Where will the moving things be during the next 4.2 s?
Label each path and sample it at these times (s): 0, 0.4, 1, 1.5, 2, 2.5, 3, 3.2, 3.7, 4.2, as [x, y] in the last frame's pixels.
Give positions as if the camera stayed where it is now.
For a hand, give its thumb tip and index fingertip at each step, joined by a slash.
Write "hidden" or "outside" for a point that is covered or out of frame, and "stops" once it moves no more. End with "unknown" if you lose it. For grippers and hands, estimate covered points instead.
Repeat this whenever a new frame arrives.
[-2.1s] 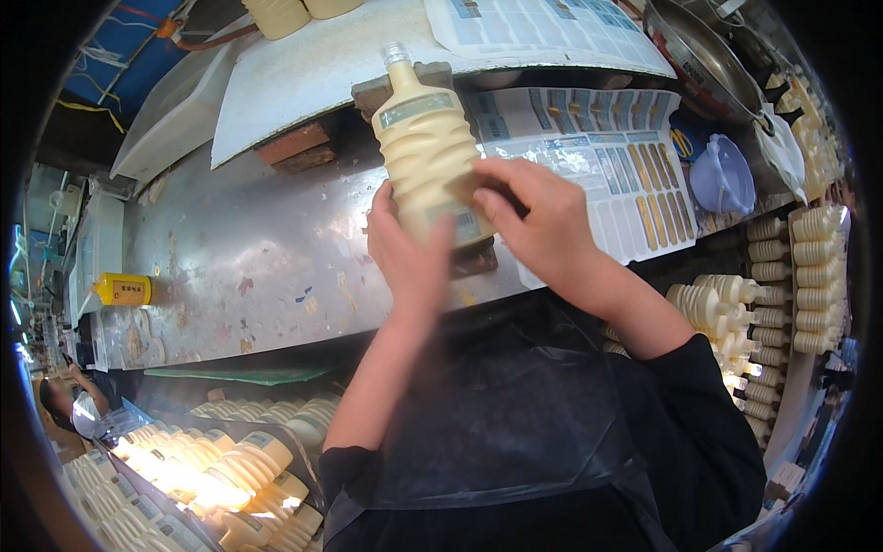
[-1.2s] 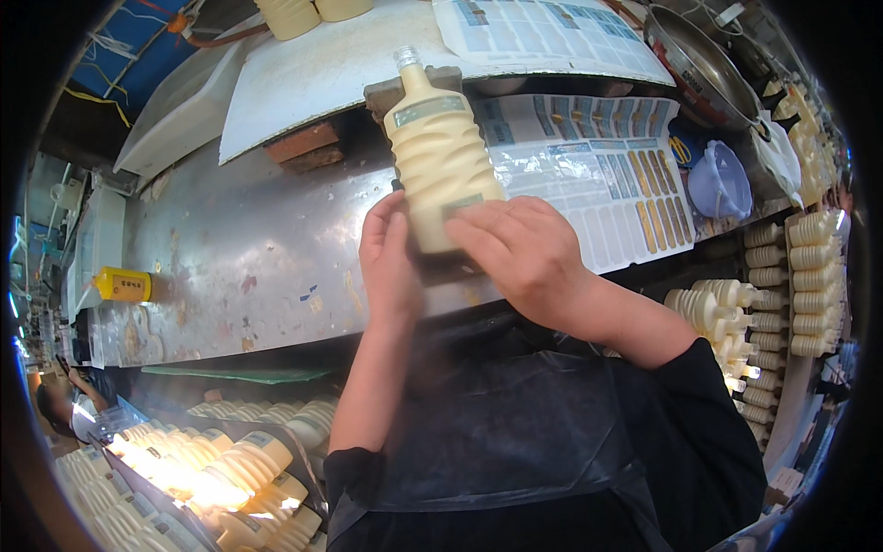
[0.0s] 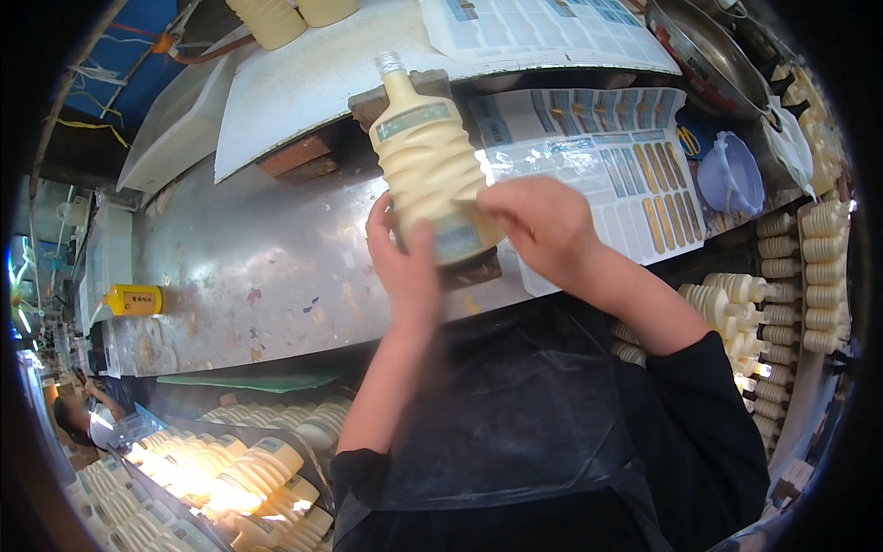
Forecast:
brown flat scraper: [479, 218] [470, 218] [457, 219] [471, 276] [568, 288] [636, 296] hidden hidden hidden [645, 300]
gold strip label: [654, 225] [654, 225] [654, 225] [654, 225] [654, 225] [654, 225] [650, 231] [650, 235] [655, 228] [644, 246]
left hand: [418, 218]/[385, 196] [399, 220]/[390, 195] [443, 264]/[418, 221] [436, 253]/[388, 214] [437, 253]/[416, 208] [445, 252]/[394, 201] [446, 245]/[399, 195] [440, 248]/[405, 204] [532, 251]/[538, 228] [553, 245]/[559, 222]
right hand: [500, 211]/[486, 203] [462, 286]/[440, 269] [473, 233]/[467, 208] [491, 273]/[485, 256] [552, 232]/[545, 246] [648, 258]/[649, 248] [643, 277]/[645, 254] [642, 274]/[644, 257] [626, 278]/[638, 245] [634, 249]/[627, 253]

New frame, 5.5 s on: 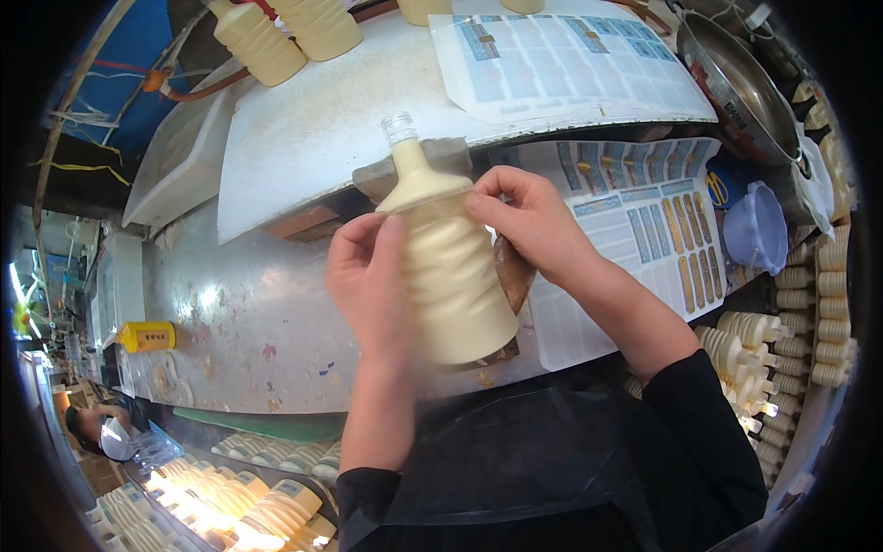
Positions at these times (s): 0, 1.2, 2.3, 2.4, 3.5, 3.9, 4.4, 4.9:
brown flat scraper: [513, 276] [504, 276] [508, 271] [511, 268] [517, 263] [510, 272] [512, 271] [539, 289]
left hand: [391, 220]/[382, 214] [413, 207]/[386, 192] [416, 209]/[393, 192] [416, 209]/[393, 192] [374, 206]/[391, 190] [377, 215]/[406, 202] [380, 211]/[409, 197] [432, 241]/[418, 210]
right hand: [466, 202]/[472, 208] [468, 196]/[471, 193] [453, 191]/[455, 183] [456, 188]/[455, 181] [461, 184]/[456, 176] [452, 199]/[462, 181] [456, 197]/[463, 179] [482, 225]/[483, 193]

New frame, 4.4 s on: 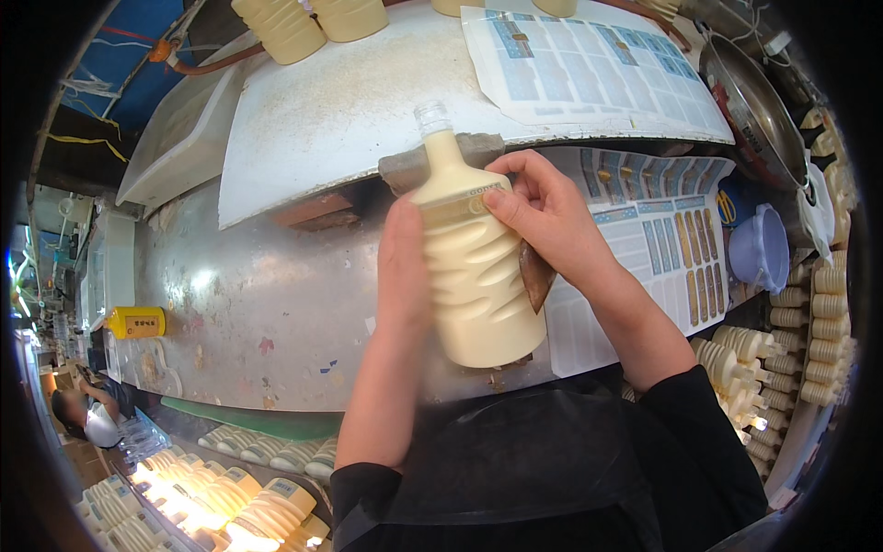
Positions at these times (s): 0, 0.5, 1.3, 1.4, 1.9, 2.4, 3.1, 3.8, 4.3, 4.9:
brown flat scraper: [537, 276] [560, 296] [568, 308] [565, 319] [550, 342] [541, 273] [539, 272] [547, 197] [482, 151] [499, 147]
gold strip label: [457, 210] [466, 204] [482, 224] [483, 230] [451, 225] [453, 208] stops
left hand: [401, 204]/[430, 191] [457, 241]/[439, 206] [489, 271]/[446, 210] [479, 275]/[437, 210] [441, 262]/[433, 203] [395, 209]/[439, 200] [400, 210]/[436, 201] [371, 201]/[417, 191] [406, 206]/[418, 196] [404, 207]/[419, 193]
right hand: [486, 196]/[491, 178] [509, 228]/[507, 194] [522, 246]/[508, 208] [522, 256]/[509, 210] [507, 269]/[502, 205] [487, 192]/[476, 179] [484, 192]/[478, 181] [545, 143]/[515, 148] [489, 143]/[485, 106] [509, 136]/[504, 104]

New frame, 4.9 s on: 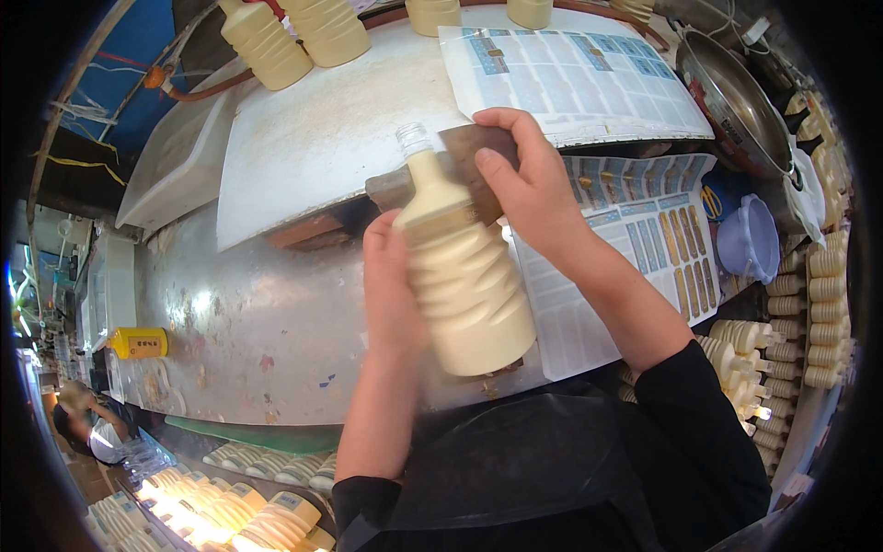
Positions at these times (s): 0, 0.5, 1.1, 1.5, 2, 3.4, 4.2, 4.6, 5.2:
brown flat scraper: [477, 163] [368, 190] [415, 167] [488, 158] hidden hidden [616, 113] [640, 210] [618, 282]
gold strip label: [441, 222] [440, 223] [439, 224] [449, 220] hidden hidden [431, 227] [425, 231] [433, 212]
blue label with gold square: [590, 52] [590, 52] [590, 52] [590, 52] [590, 52] [590, 52] [590, 52] [622, 103] [610, 220]
left hand: [391, 224]/[405, 211] [400, 228]/[411, 209] [404, 227]/[415, 210] [404, 232]/[407, 216] [391, 233]/[400, 211] [484, 275]/[401, 229] [455, 302]/[401, 252] [447, 304]/[397, 257] [463, 342]/[401, 288]
right hand: [486, 152]/[480, 121] [380, 192]/[386, 179] [429, 174]/[420, 136] [496, 155]/[494, 119] [379, 207]/[378, 181] [418, 248]/[407, 225] [613, 69]/[602, 61] [635, 153]/[623, 126] [593, 219]/[584, 209]

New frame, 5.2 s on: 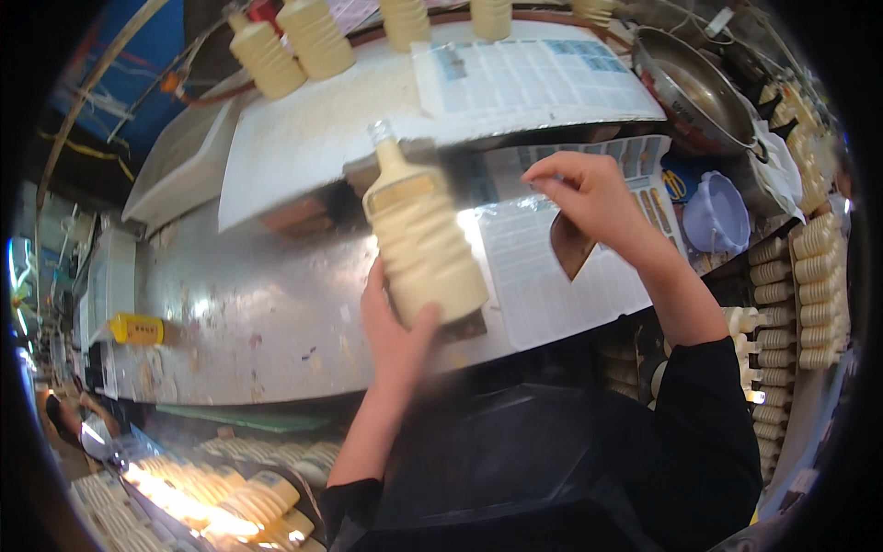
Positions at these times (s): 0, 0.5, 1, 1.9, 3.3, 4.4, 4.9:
brown flat scraper: [570, 244] [548, 295] [525, 340] [517, 338] [466, 284] [503, 323] [492, 325]
blue label with gold square: [549, 184] [438, 296] stops
left hand: [431, 309]/[375, 260] [417, 288]/[382, 255] [403, 291]/[385, 259] [419, 296]/[389, 261] [419, 298]/[385, 262] [456, 296]/[382, 256] [455, 286]/[381, 256]
right hand: [540, 189]/[532, 181] [497, 296]/[470, 298] [478, 280]/[470, 263] [467, 288]/[466, 269] [478, 279]/[463, 260] [472, 276]/[461, 271] [463, 273]/[458, 271]

